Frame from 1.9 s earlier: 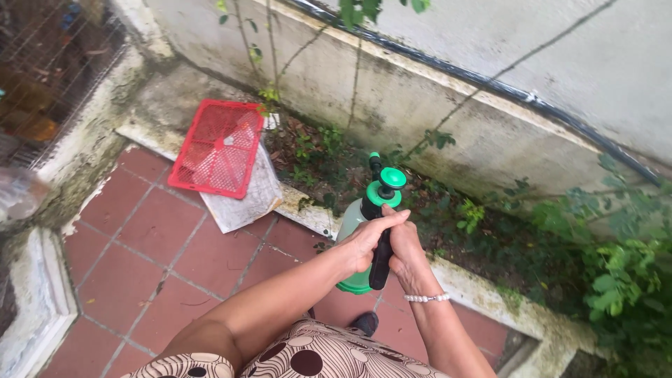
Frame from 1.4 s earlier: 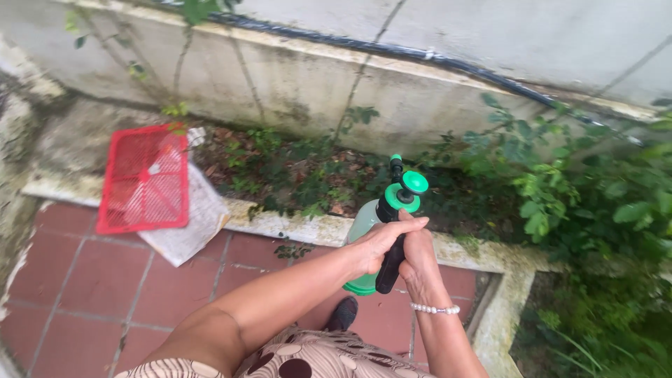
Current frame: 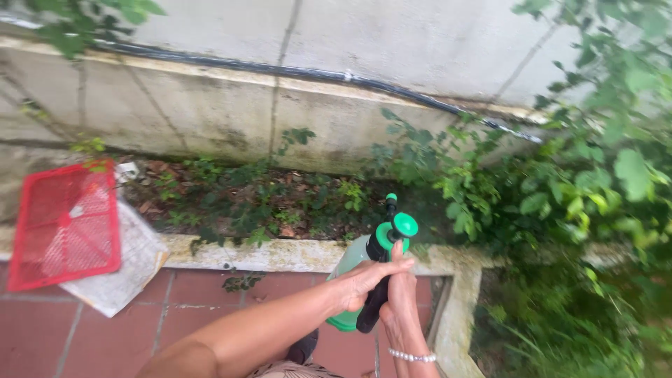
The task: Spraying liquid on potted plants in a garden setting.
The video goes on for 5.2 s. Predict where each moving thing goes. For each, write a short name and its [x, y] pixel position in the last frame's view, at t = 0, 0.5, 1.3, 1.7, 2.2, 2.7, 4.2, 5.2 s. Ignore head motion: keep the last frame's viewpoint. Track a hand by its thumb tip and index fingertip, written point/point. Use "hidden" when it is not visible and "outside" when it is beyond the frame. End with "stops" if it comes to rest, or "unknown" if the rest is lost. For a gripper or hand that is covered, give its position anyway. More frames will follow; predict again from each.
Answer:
green and white pump sprayer: [375, 257] [331, 260] [307, 226] [313, 232] [340, 229] [372, 226] [325, 228] [299, 206]
left hand: [409, 263]/[408, 274] [361, 255]/[366, 264] [332, 215]/[340, 224] [341, 221]/[348, 230] [372, 227]/[374, 239] [408, 229]/[403, 243] [353, 221]/[361, 232] [325, 194]/[332, 204]
right hand: [404, 246]/[382, 249] [350, 242]/[336, 258] [319, 213]/[311, 226] [328, 220]/[317, 227] [359, 220]/[346, 222] [396, 220]/[381, 220] [341, 212]/[333, 232] [312, 191]/[304, 201]

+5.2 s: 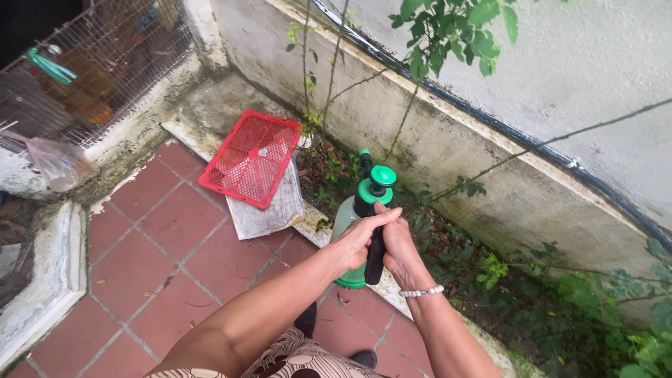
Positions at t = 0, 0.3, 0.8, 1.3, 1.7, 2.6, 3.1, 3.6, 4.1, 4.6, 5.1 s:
green and white pump sprayer: [362, 215] [376, 217] [419, 229] [486, 251] [499, 258] [362, 235] [334, 216] [343, 204] [367, 204] [426, 211] [451, 204]
left hand: [395, 212]/[396, 221] [415, 220]/[414, 229] [461, 242]/[453, 250] [532, 274]/[508, 280] [543, 284]/[522, 290] [396, 236]/[400, 243] [361, 210]/[367, 221] [372, 201]/[375, 211] [401, 205]/[400, 217] [462, 219]/[452, 234] [486, 213]/[477, 230]
right hand: [379, 203]/[368, 211] [412, 219]/[403, 210] [442, 227]/[424, 225] [512, 257]/[496, 248] [529, 266]/[506, 257] [384, 223]/[367, 236] [348, 204]/[337, 219] [358, 197]/[348, 207] [387, 198]/[373, 202] [449, 211]/[433, 211] [487, 205]/[461, 203]

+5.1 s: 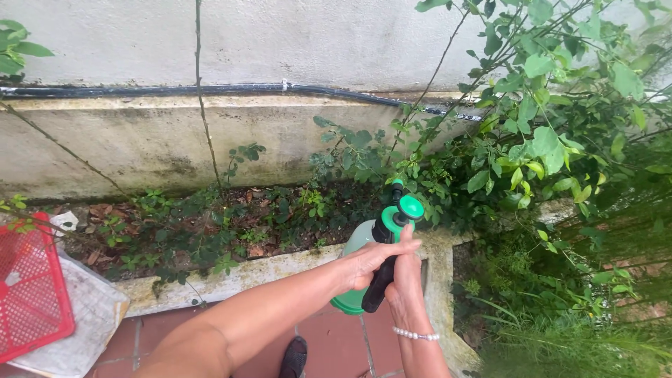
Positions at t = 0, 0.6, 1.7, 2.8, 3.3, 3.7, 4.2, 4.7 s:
green and white pump sprayer: [377, 240] [347, 256] [270, 234] [321, 221] [349, 213] [339, 212] [316, 238] [264, 238]
left hand: [414, 246]/[413, 256] [380, 248]/[382, 261] [291, 220]/[304, 230] [353, 214]/[356, 226] [384, 211]/[383, 225] [372, 207]/[374, 221] [344, 227]/[349, 238] [286, 223]/[294, 234]
right hand: [411, 229]/[387, 232] [374, 236]/[354, 251] [281, 218]/[278, 237] [342, 210]/[331, 219] [375, 206]/[358, 212] [369, 196]/[347, 208] [334, 218]/[322, 239] [272, 218]/[273, 241]

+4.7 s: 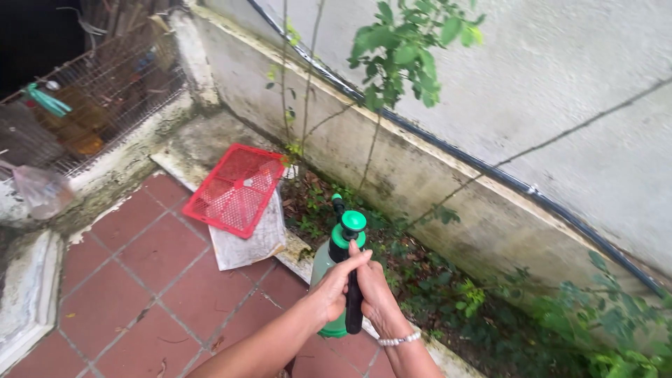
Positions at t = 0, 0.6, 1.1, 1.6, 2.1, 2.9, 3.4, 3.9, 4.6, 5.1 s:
green and white pump sprayer: [338, 258] [325, 237] [336, 240] [389, 257] [436, 274] [376, 273] [331, 259] [323, 241] [343, 253] [394, 254]
left hand: [365, 255]/[366, 267] [351, 232]/[354, 243] [369, 241]/[370, 253] [426, 269]/[421, 281] [473, 296]/[463, 308] [412, 280]/[410, 291] [361, 258]/[366, 269] [347, 238]/[345, 250] [377, 255]/[378, 267] [431, 268]/[426, 281]
right hand: [353, 243]/[345, 266] [340, 225]/[330, 239] [356, 233]/[345, 245] [414, 256]/[398, 258] [464, 281]/[443, 275] [408, 265]/[383, 273] [351, 245]/[339, 267] [335, 229]/[328, 250] [364, 247]/[353, 256] [418, 255]/[403, 256]

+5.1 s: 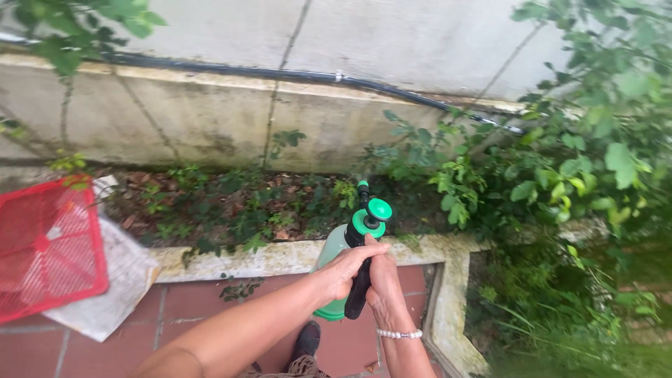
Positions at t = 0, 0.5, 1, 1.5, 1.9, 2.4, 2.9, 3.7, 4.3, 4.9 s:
green and white pump sprayer: [350, 244] [414, 211] [389, 198] [341, 221] [292, 201] [266, 184] [295, 176] [419, 185] [452, 178] [485, 248]
left hand: [387, 247]/[386, 258] [453, 218]/[446, 230] [428, 196]/[427, 218] [371, 211]/[377, 225] [314, 188]/[326, 200] [288, 171]/[297, 186] [320, 164]/[329, 178] [452, 188]/[444, 207] [470, 177]/[453, 195] [481, 274]/[462, 280]
right hand: [372, 236]/[360, 241] [439, 210]/[424, 209] [420, 190]/[396, 200] [360, 206]/[348, 221] [301, 185]/[300, 207] [277, 171]/[275, 189] [311, 166]/[302, 176] [439, 184]/[423, 186] [478, 177]/[456, 190] [514, 261]/[494, 254]

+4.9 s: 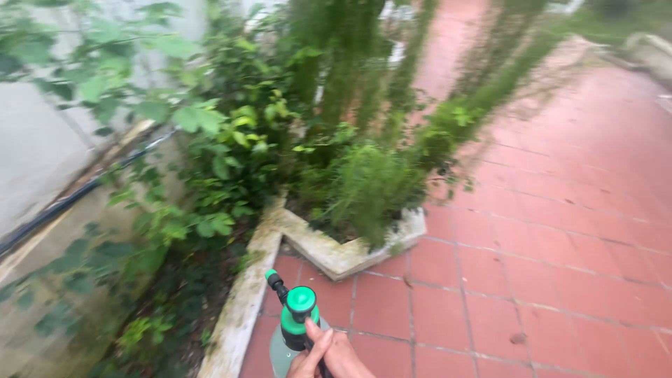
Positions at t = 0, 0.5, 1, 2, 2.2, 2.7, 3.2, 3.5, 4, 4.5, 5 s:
green and white pump sprayer: [296, 336] [370, 290] [398, 269] [377, 273] [367, 283] [352, 308] [337, 297] [335, 261] [350, 278] [325, 279] [276, 312]
left hand: [324, 332]/[332, 347] [407, 298]/[403, 316] [444, 278]/[437, 288] [418, 253]/[420, 270] [408, 260]/[410, 281] [386, 274]/[389, 287] [363, 258]/[369, 275] [363, 227]/[368, 243] [383, 253]/[385, 271] [356, 258]/[363, 268] [303, 280]/[313, 294]
right hand: [312, 318]/[305, 334] [392, 284]/[378, 295] [424, 266]/[406, 269] [396, 261]/[388, 270] [388, 269]/[380, 279] [366, 286]/[362, 301] [347, 276]/[342, 292] [349, 243]/[340, 254] [366, 258]/[355, 267] [340, 260]/[331, 269] [295, 285]/[291, 297]

